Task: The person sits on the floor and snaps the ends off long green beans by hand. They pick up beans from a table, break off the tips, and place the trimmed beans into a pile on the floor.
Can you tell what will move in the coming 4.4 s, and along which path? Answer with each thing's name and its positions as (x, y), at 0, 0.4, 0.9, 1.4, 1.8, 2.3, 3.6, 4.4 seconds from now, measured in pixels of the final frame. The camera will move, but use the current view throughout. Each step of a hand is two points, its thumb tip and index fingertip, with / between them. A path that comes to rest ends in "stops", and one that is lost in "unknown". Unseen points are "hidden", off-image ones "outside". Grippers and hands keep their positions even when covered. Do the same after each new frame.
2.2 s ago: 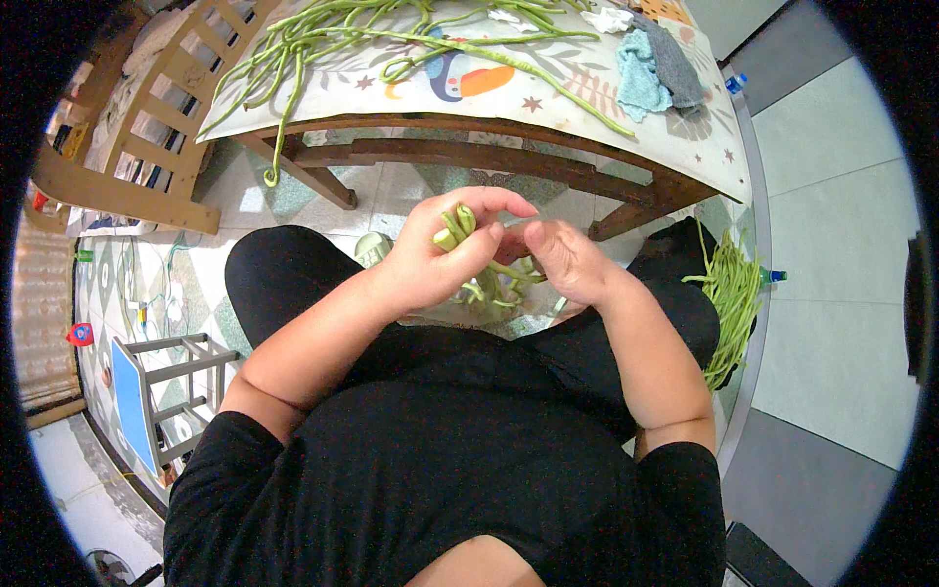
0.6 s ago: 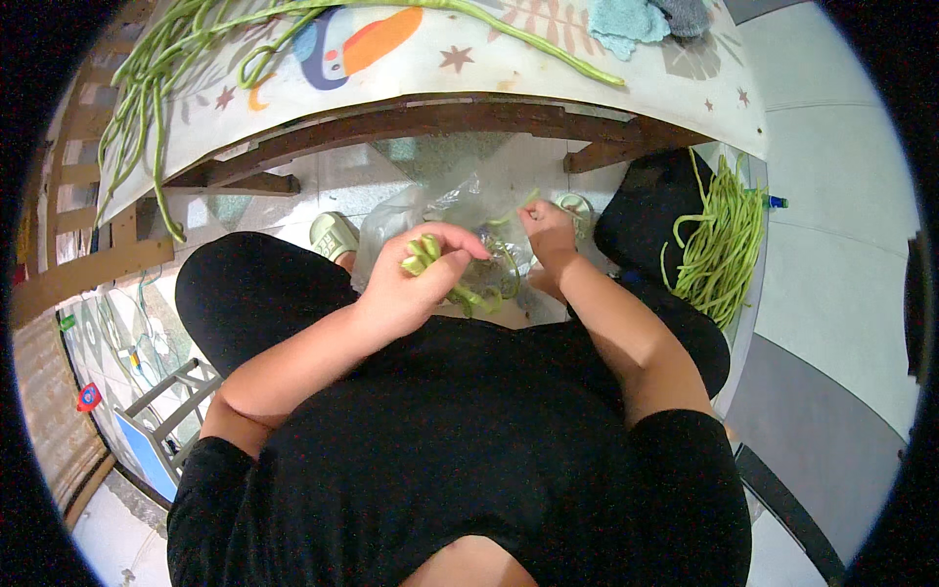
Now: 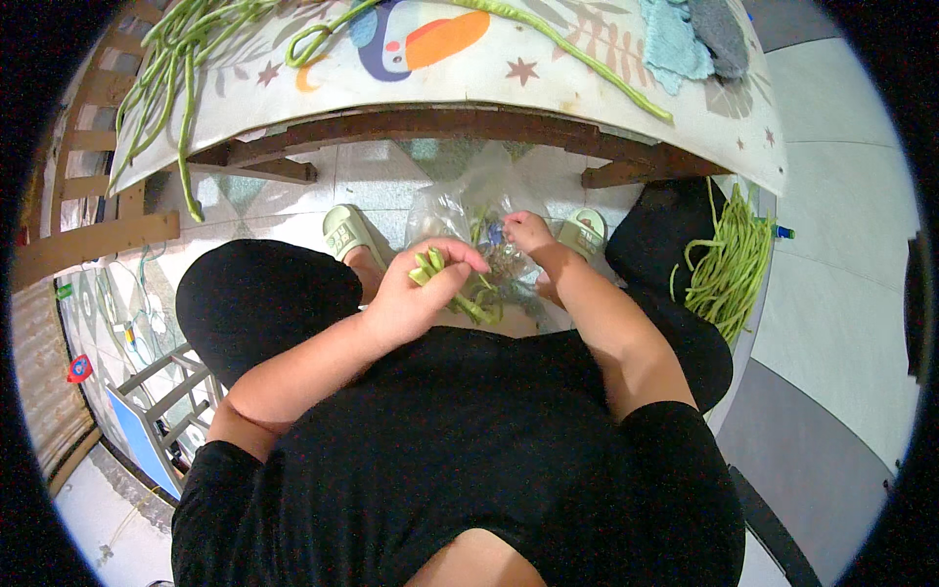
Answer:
thick bunch of long green beans: (449, 289) (443, 263) (448, 260) (456, 281) (444, 289) (824, 387) (737, 266) hidden
thin green bean: (481, 227) (485, 186) (477, 172) outside hidden hidden hidden hidden
clear plastic bag of scraps: (481, 238) (481, 238) (481, 238) (481, 238) (481, 238) (481, 238) (477, 246) (464, 248)
left hand: (464, 270)/(479, 267) (460, 248)/(476, 249) (460, 244)/(474, 242) (457, 260)/(457, 232) (412, 237)/(424, 246) (538, 258)/(542, 264) (414, 222)/(413, 224) (403, 280)/(404, 273)
right hand: (503, 223)/(501, 220) (473, 205)/(471, 204) (470, 213)/(472, 217) (478, 285)/(454, 261) (472, 359)/(462, 333) (864, 368)/(859, 337) (735, 248)/(741, 225) (505, 231)/(501, 213)

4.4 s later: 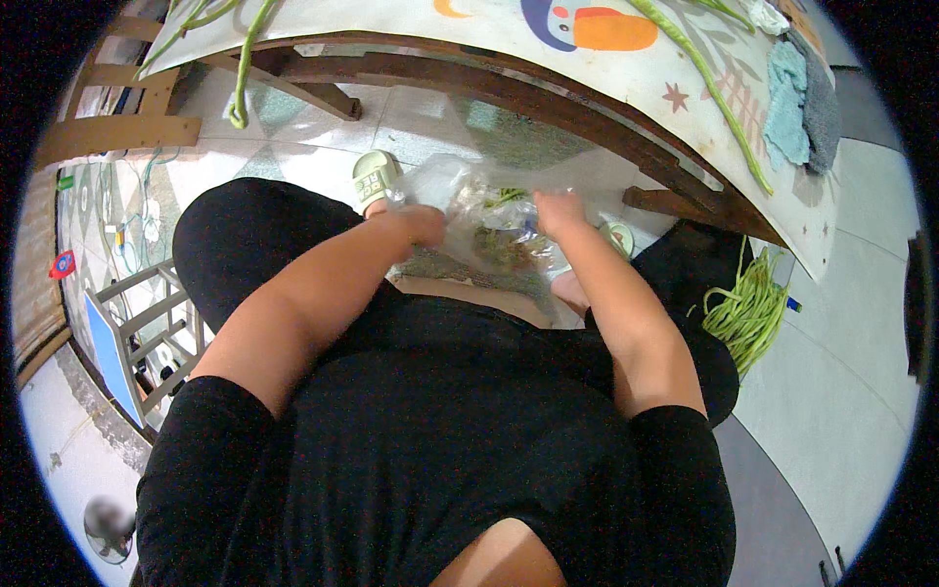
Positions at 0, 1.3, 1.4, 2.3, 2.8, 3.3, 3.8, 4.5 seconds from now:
long pale green bean: (687, 51) (687, 51) (687, 51) (631, 8) (656, 56) (660, 61) (688, 41) (715, 70)
left hand: (425, 244)/(428, 237) (439, 263)/(488, 205) (463, 261)/(498, 219) outside outside outside outside outside
right hand: (542, 222)/(542, 203) (531, 307)/(532, 280) (523, 285)/(526, 249) (551, 230)/(539, 190) (787, 207)/(760, 158) (806, 208)/(781, 164) (836, 199)/(814, 155) (822, 198)/(805, 163)

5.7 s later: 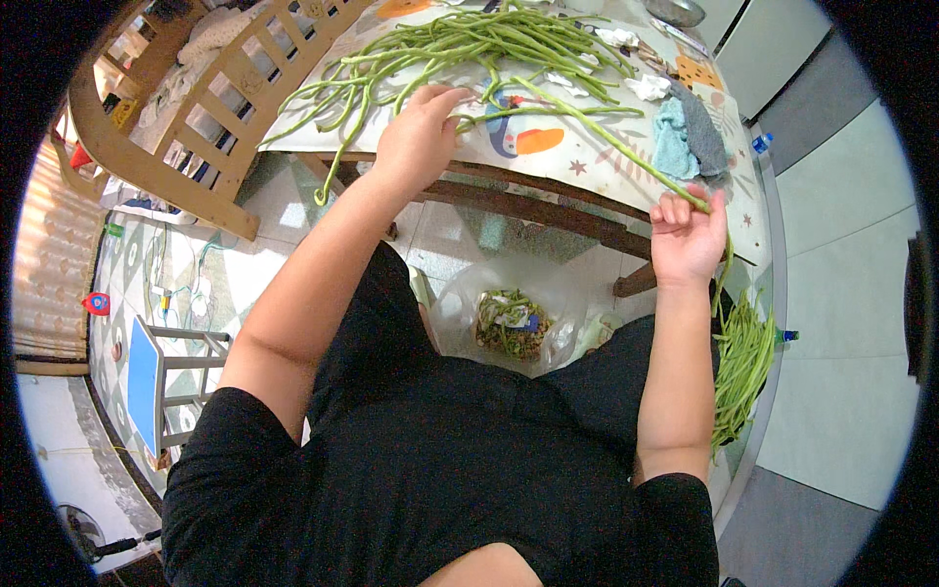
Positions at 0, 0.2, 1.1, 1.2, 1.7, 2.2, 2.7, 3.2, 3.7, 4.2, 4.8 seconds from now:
long pale green bean: (646, 166) (644, 173) (601, 237) (602, 228) (616, 242) (626, 243) (608, 231) (542, 240) (516, 255) (558, 235) (630, 271)
curled green bean: (540, 112) (549, 106) (579, 271) (593, 278) (617, 240) (599, 260) (594, 240) (530, 260) (506, 235) (602, 217) (621, 246)
left hand: (454, 118)/(463, 100) (462, 120)/(462, 107) (558, 277)/(552, 271) (547, 290)/(540, 285) (518, 346)/(518, 338) (497, 327)/(508, 335) (507, 316)/(507, 317) (521, 235)/(536, 219) (444, 168)/(477, 137) (404, 193)/(392, 204) (413, 294)/(404, 330)
right hand: (720, 193)/(691, 188) (734, 203)/(715, 207) (611, 193)/(592, 211) (622, 191)/(606, 210) (624, 204)/(598, 218) (593, 227)/(580, 218) (584, 221)/(563, 222) (523, 273)/(522, 261) (513, 282)/(530, 282) (589, 239)/(589, 231) (691, 268)/(683, 242)

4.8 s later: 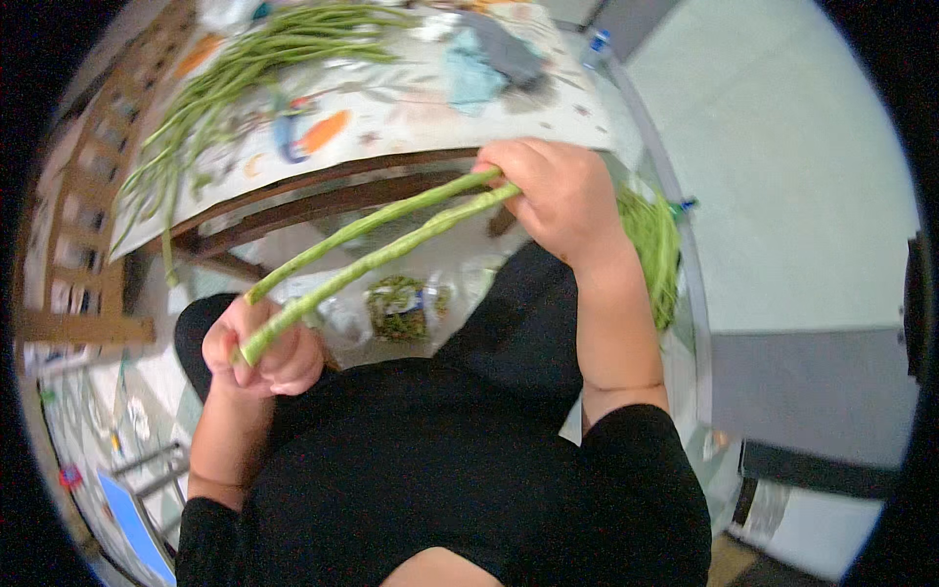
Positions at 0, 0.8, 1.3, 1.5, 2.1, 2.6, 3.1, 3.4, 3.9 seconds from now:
long pale green bean: (455, 216) (659, 268) (651, 250) hidden hidden hidden hidden hidden hidden
curled green bean: (433, 197) (655, 267) (647, 249) hidden hidden hidden hidden hidden hidden
bunch of three green beans: hidden hidden hidden hidden (228, 68) (262, 47) (291, 11) (405, 171) (424, 187)
left hand: (232, 340)/(247, 374) (389, 335)/(389, 331) (392, 341)/(391, 335) (403, 298)/(393, 301) (238, 99)/(230, 80) (265, 66)/(260, 49) (293, 25)/(285, 26) (381, 208)/(407, 196) (375, 255)/(394, 259)
right hand: (518, 185)/(494, 163) (670, 249)/(676, 249) (666, 245)/(672, 239) (671, 242)/(678, 234) (407, 202)/(396, 199) (375, 265)/(371, 260) (384, 249)/(378, 247) (432, 151)/(377, 174) (421, 153)/(403, 179)

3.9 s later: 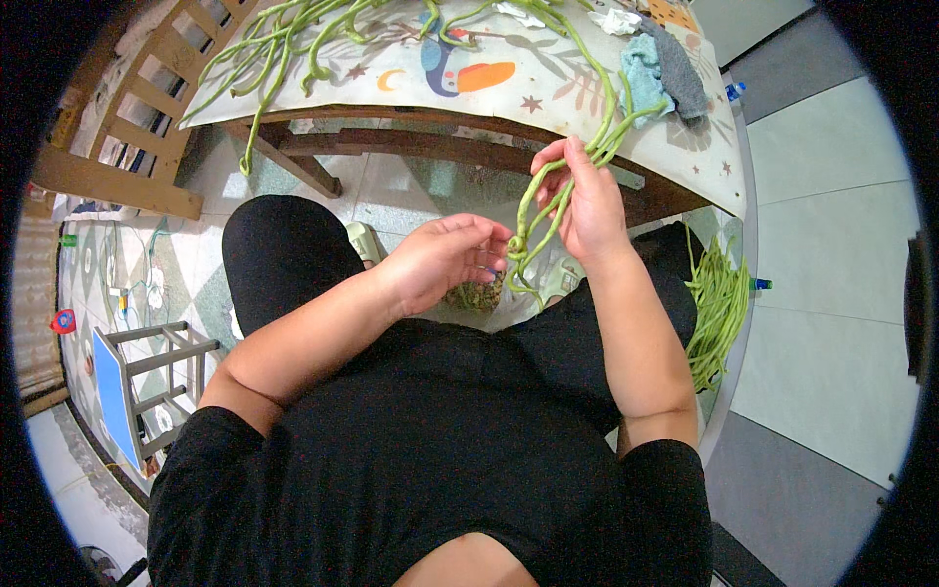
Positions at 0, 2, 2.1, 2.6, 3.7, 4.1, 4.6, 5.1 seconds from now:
bunch of three green beans: (569, 176) (575, 182) (575, 182) (588, 174) (492, 245) (473, 220) (470, 212) (482, 204)
left hand: (488, 223)/(505, 233) (481, 246)/(491, 252) (483, 246)/(493, 252) (494, 274)/(513, 276) (409, 85)/(498, 103) (406, 91)/(486, 84) (470, 161)/(519, 136) (504, 195)/(518, 203)
right hand: (575, 140)/(547, 158) (585, 146)/(555, 167) (588, 145)/(558, 165) (619, 140)/(582, 151) (469, 263)/(478, 259) (469, 275)/(462, 280) (493, 267)/(461, 260) (480, 267)/(480, 259)

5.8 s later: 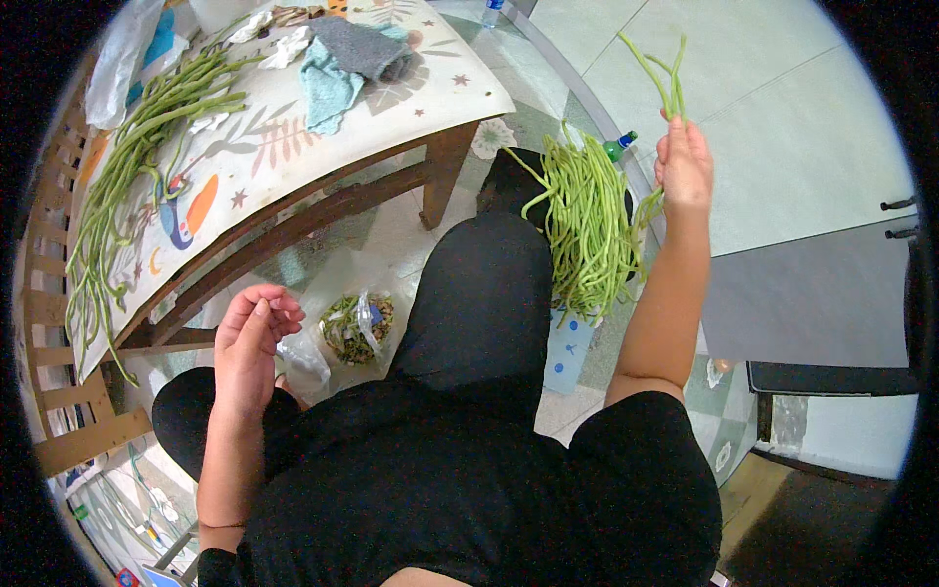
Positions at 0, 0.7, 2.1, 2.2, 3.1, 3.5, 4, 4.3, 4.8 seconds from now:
bunch of three green beans: (675, 139) (607, 222) hidden hidden hidden hidden hidden hidden hidden
loose handful of long green beans: hidden hidden (154, 115) (140, 103) (154, 209) (166, 208) stops
single wavy green bean: hidden hidden hidden hidden (220, 140) (217, 142) (159, 125) (273, 191) (294, 185)
left hand: (265, 301)/(279, 290) (296, 302)/(309, 297) (140, 136)/(138, 121) (116, 123)/(119, 100) (193, 204)/(189, 162) (201, 180)/(203, 162) (128, 152)/(150, 144) (207, 234)/(235, 246) (234, 286)/(246, 273)
right hand: (675, 121)/(656, 122) (602, 208)/(623, 200) (275, 280)/(266, 268) (271, 282)/(263, 269) (263, 241)/(256, 247) (264, 239)/(260, 247) (267, 199)/(254, 225) (300, 146)/(268, 179) (301, 159)/(286, 193)

